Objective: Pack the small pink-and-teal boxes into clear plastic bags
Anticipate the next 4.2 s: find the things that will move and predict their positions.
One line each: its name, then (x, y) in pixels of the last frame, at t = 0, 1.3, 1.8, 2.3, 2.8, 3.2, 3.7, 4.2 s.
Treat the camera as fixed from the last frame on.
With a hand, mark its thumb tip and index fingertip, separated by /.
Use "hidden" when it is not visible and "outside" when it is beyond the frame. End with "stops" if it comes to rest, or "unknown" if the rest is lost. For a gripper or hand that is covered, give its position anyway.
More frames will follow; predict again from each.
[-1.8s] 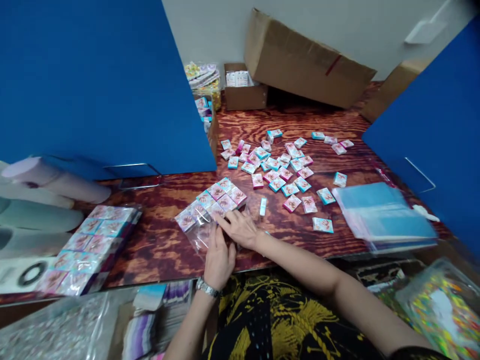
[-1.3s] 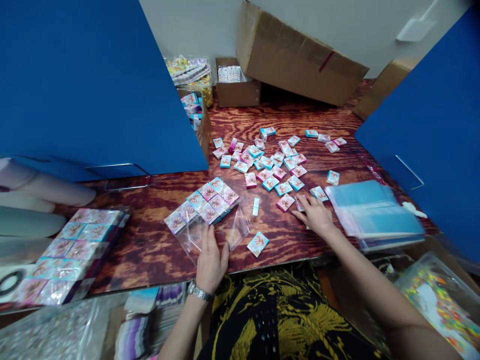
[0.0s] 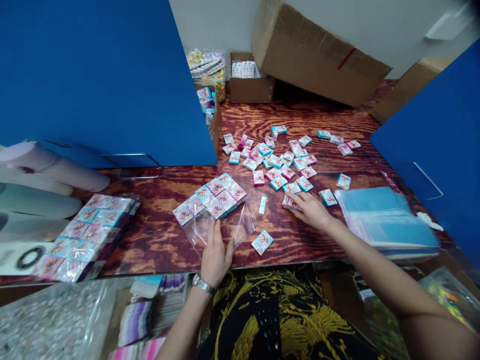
small pink box: (291, 202) (276, 222) (281, 226) (282, 226) (227, 251) (206, 229) (206, 225) (204, 221)
right hand: (292, 207)/(286, 193) (279, 227)/(267, 213) (293, 236)/(281, 221) (289, 235)/(279, 224) (243, 257)/(224, 250) (219, 237)/(199, 229) (221, 233)/(204, 222) (224, 232)/(206, 220)

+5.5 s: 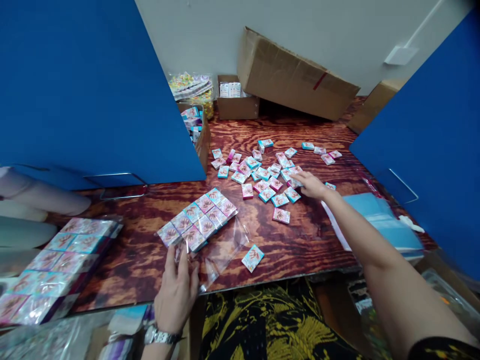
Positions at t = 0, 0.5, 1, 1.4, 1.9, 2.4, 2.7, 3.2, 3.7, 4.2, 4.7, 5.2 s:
small teal box: (253, 258) (253, 258) (257, 256) (264, 252) (268, 253) (267, 256) (266, 256) (199, 276) (191, 266) (192, 267) (190, 260) (181, 258)
small pink box: (295, 182) (309, 191) (278, 234) (264, 256) (266, 257) (265, 259) (263, 259) (196, 281) (189, 271) (189, 271) hidden hidden
small teal box: hidden (312, 190) (283, 231) (268, 253) (269, 254) (268, 256) (267, 258) (199, 280) (191, 270) (191, 271) hidden hidden
left hand: (197, 266)/(188, 244) (195, 275)/(194, 253) (254, 278)/(261, 261) (253, 270)/(256, 252) (255, 267)/(258, 243) (255, 266)/(260, 244) (221, 284)/(224, 271) (187, 287)/(176, 263) (183, 289)/(174, 265) (187, 290)/(174, 269) (188, 294)/(178, 271) (189, 296)/(181, 270)
right hand: (302, 188)/(290, 176) (306, 197)/(306, 184) (282, 242)/(272, 219) (272, 259)/(257, 239) (279, 263)/(266, 249) (277, 266)/(265, 254) (277, 263)/(265, 255) (214, 281)/(193, 276) (202, 272)/(183, 265) (191, 280)/(182, 263) (194, 275)/(183, 257) (195, 262)/(179, 260)

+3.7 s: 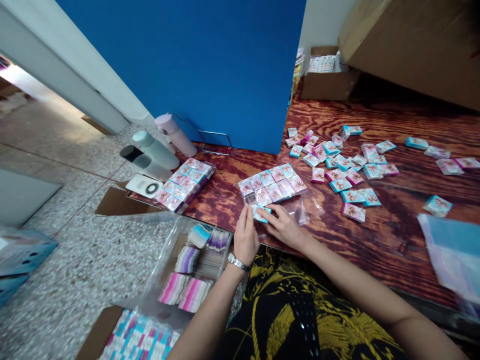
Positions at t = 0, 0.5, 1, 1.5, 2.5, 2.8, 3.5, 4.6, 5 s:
clear plastic bag of small boxes: (274, 191) (274, 192) (274, 191) (272, 192) (267, 193) (267, 194) (267, 195) (295, 196) (296, 198)
small teal box: (261, 214) (262, 214) (261, 209) (254, 205) (270, 201) stops
left hand: (251, 228)/(251, 206) (255, 229)/(253, 208) (255, 232)/(256, 211) (255, 234)/(257, 212) (282, 241)/(283, 223) (294, 243)/(285, 222) (309, 240)/(301, 217) (312, 253)/(319, 242) (270, 234)/(262, 228)
right hand: (268, 222)/(257, 210) (260, 224)/(257, 208) (261, 221)/(257, 204) (262, 213)/(252, 206) (277, 206)/(268, 185) (271, 205)/(265, 185) (289, 196)/(281, 183) (309, 210)/(303, 192) (290, 239)/(280, 233)

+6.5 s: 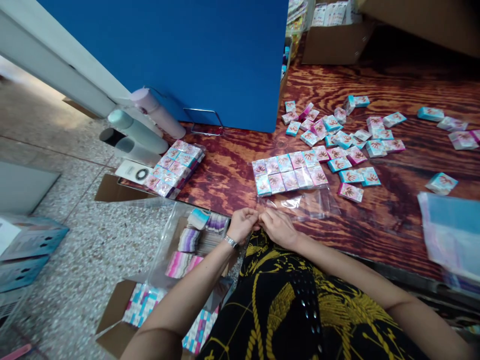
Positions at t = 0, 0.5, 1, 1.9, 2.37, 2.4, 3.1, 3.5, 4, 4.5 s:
left hand: (263, 213)/(259, 217) (264, 214)/(259, 216) (264, 213)/(259, 216) (257, 211)/(253, 215) (282, 224)/(286, 213) (282, 224)/(285, 215) (281, 218)/(283, 209) (273, 209)/(275, 205) (275, 210)/(275, 206) (265, 197)/(270, 197)

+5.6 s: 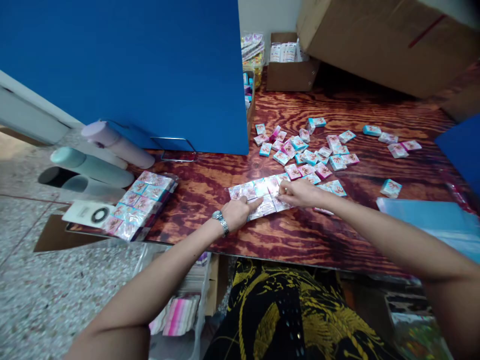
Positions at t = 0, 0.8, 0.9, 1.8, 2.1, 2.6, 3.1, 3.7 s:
left hand: (246, 209)/(262, 198) (242, 210)/(262, 198) (242, 210)/(262, 198) (243, 210)/(261, 197) (247, 212)/(261, 198) (240, 214)/(248, 196) (231, 219)/(235, 221) (231, 207)/(233, 217)
right hand: (282, 195)/(284, 193) (305, 190)/(302, 189) (304, 187)/(301, 187) (298, 185)/(294, 177) (275, 205)/(272, 184) (258, 224)/(250, 201) (259, 225)/(249, 204) (259, 220)/(249, 204)

